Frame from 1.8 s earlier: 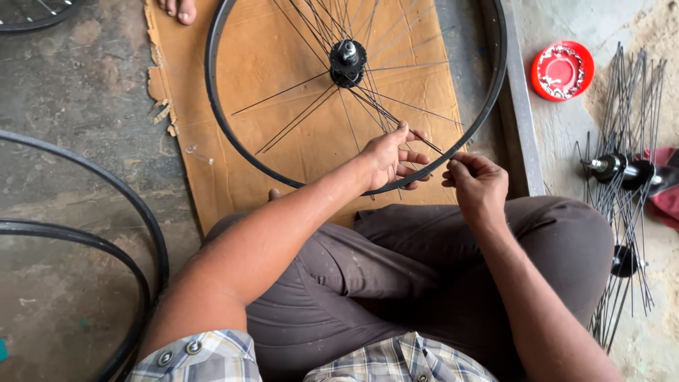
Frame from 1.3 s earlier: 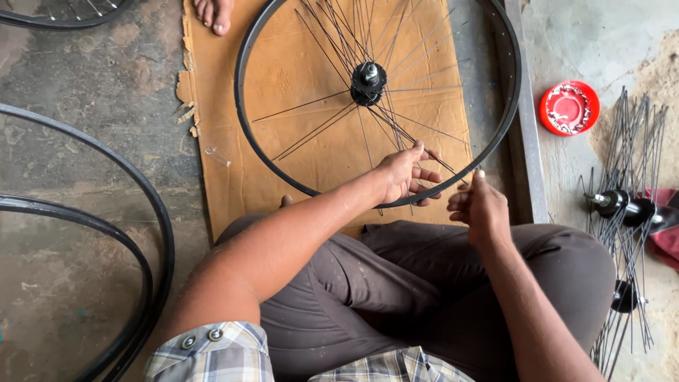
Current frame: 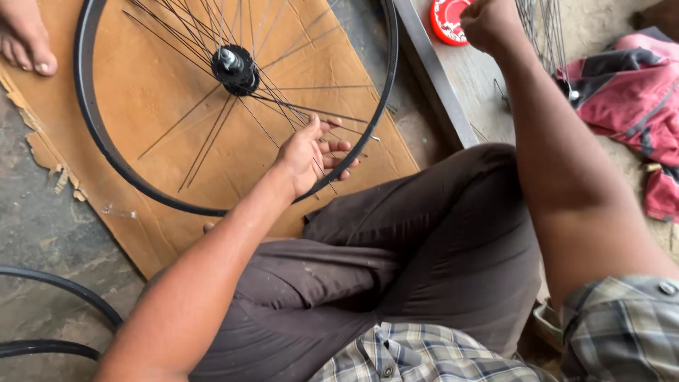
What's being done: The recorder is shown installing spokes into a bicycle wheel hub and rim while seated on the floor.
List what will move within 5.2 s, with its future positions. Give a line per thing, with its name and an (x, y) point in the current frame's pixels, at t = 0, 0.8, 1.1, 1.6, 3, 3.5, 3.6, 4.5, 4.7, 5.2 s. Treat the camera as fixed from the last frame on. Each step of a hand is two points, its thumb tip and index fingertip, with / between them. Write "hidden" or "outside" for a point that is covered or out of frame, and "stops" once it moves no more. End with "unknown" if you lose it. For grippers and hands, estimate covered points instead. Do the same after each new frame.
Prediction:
black bicycle wheel with hub and spokes: (236, 72) (236, 69) (244, 62) (250, 65) (252, 59) (248, 57) (249, 57) (246, 61) (233, 64) (225, 89)
small silver spoke nipple: hidden hidden hidden (343, 199) (347, 185) (346, 187) (345, 187) (342, 187) (343, 188) (329, 197)
left hand: (314, 114)/(338, 124) (316, 115)/(342, 124) (323, 110)/(348, 121) (327, 107)/(351, 118) (331, 106)/(354, 118) (328, 105)/(353, 117) (327, 104)/(353, 117) (326, 105)/(351, 117) (318, 103)/(343, 112) (307, 111)/(335, 118)
right hand: (466, 19)/(461, 19) (470, 4)/outside (401, 148)/(396, 149) (347, 199)/(342, 198) (356, 185)/(350, 187) (354, 185)/(348, 188) (351, 184)/(346, 188) (347, 182)/(342, 195) (335, 197)/(331, 200) (332, 206)/(331, 202)

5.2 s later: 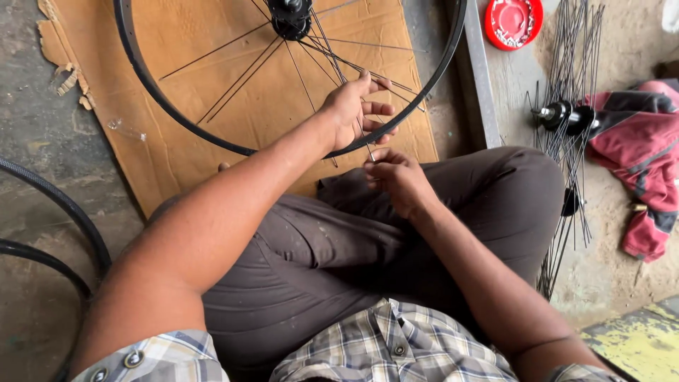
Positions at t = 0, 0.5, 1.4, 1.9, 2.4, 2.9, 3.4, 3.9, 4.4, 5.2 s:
black bicycle wheel with hub and spokes: (291, 27) (302, 21) (306, 23) (308, 16) (305, 27) (300, 20) (307, 38) (298, 26) (310, 37) (240, 15)
left hand: (364, 71)/(389, 85) (372, 74)/(393, 95) (299, 169)/(302, 162) (276, 167)/(278, 160) (327, 72)/(331, 84) (329, 62)/(333, 74) (330, 83)/(335, 86) (321, 61)/(325, 70) (334, 69)/(337, 74) (320, 111)/(323, 115)
right hand: (367, 170)/(367, 166) (406, 126)/(400, 108) (362, 144)/(352, 138) (331, 182)/(311, 162) (351, 109)/(344, 101) (341, 70)/(332, 62) (323, 36)/(321, 45) (358, 45)/(349, 54) (345, 76)/(339, 74) unknown

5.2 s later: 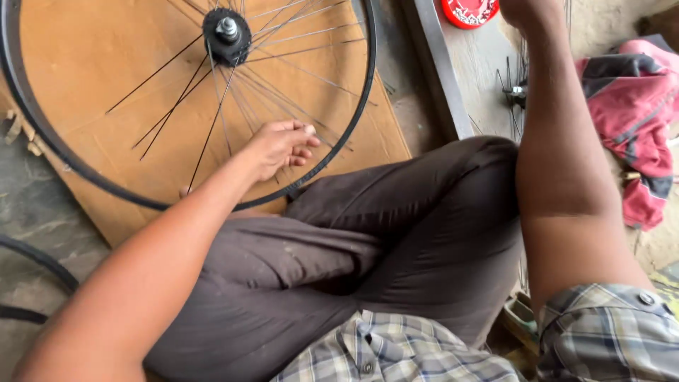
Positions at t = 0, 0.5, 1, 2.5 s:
black bicycle wheel with hub and spokes: (212, 48) (240, 100) (235, 89) (244, 107)
left hand: (310, 130)/(314, 132) (318, 129)/(312, 104) (319, 136)/(315, 128) (350, 131)/(351, 122)

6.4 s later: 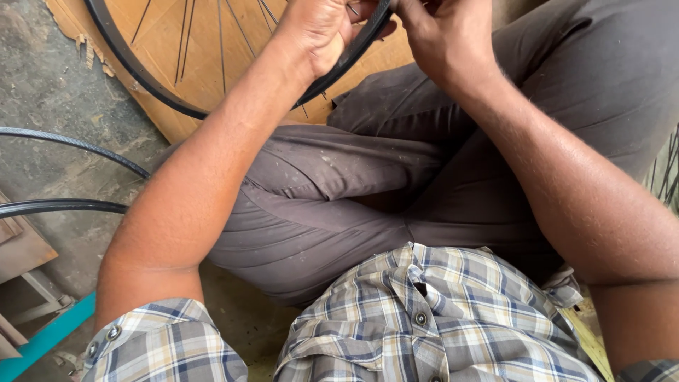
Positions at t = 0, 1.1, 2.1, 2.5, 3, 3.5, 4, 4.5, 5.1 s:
black bicycle wheel with hub and spokes: (239, 32) (244, 20) (240, 20) (240, 21) (241, 17) (232, 0) outside outside outside
right hand: outside (386, 9)/(390, 2) (384, 4)/(394, 2) (385, 4)/(391, 4) (387, 4)/(394, 7) (392, 5)/(399, 1) outside outside outside

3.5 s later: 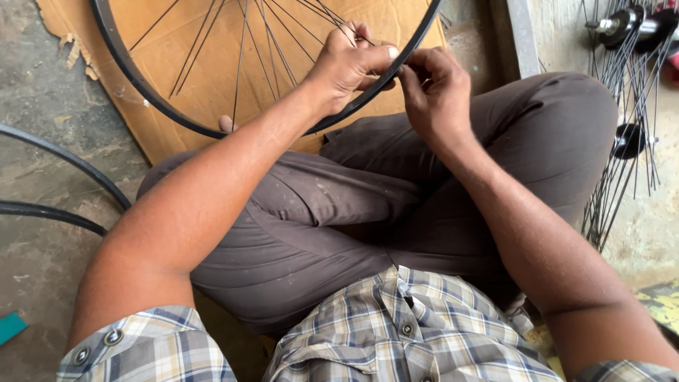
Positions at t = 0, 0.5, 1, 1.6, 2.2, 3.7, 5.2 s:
black bicycle wheel with hub and spokes: (263, 37) (257, 20) (250, 17) (255, 26) outside (268, 25) (286, 17)
small silver spoke nipple: hidden hidden hidden hidden hidden (409, 81) (398, 62)
left hand: (392, 48)/(370, 36) (388, 50)/(365, 42) (386, 52)/(368, 41) (385, 54)/(368, 43) (362, 70)/(349, 72) (379, 5)/(373, 16) (376, 16)/(367, 26)
right hand: (401, 67)/(407, 65) (460, 13)/(465, 5) (444, 67)/(445, 56) (456, 28)/(454, 9) (444, 30)/(439, 31) (418, 78)/(409, 74) (395, 59)/(397, 61)

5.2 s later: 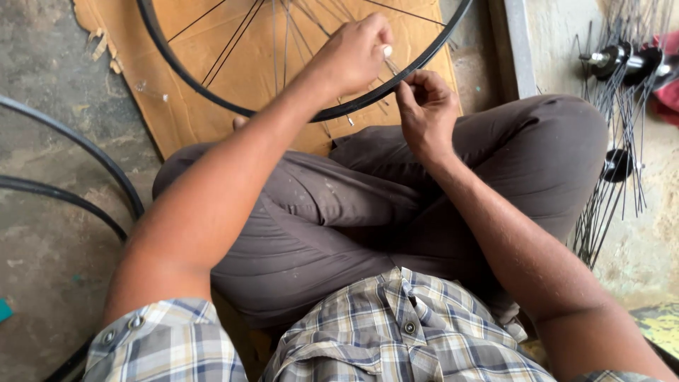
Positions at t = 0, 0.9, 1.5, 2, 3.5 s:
black bicycle wheel with hub and spokes: (302, 32) (300, 24) (301, 19) (302, 24) (294, 3)
small silver spoke nipple: (402, 84) (390, 91) (389, 91) (390, 94) hidden
left hand: (386, 41)/(376, 49) (399, 61)/(373, 84) (393, 71)/(391, 85) (382, 63)/(384, 67) (332, 110)/(343, 98)
right hand: (400, 81)/(400, 83) (390, 89)/(392, 90) (386, 91)/(390, 91) (390, 91)/(394, 93) (401, 87)/(387, 60)

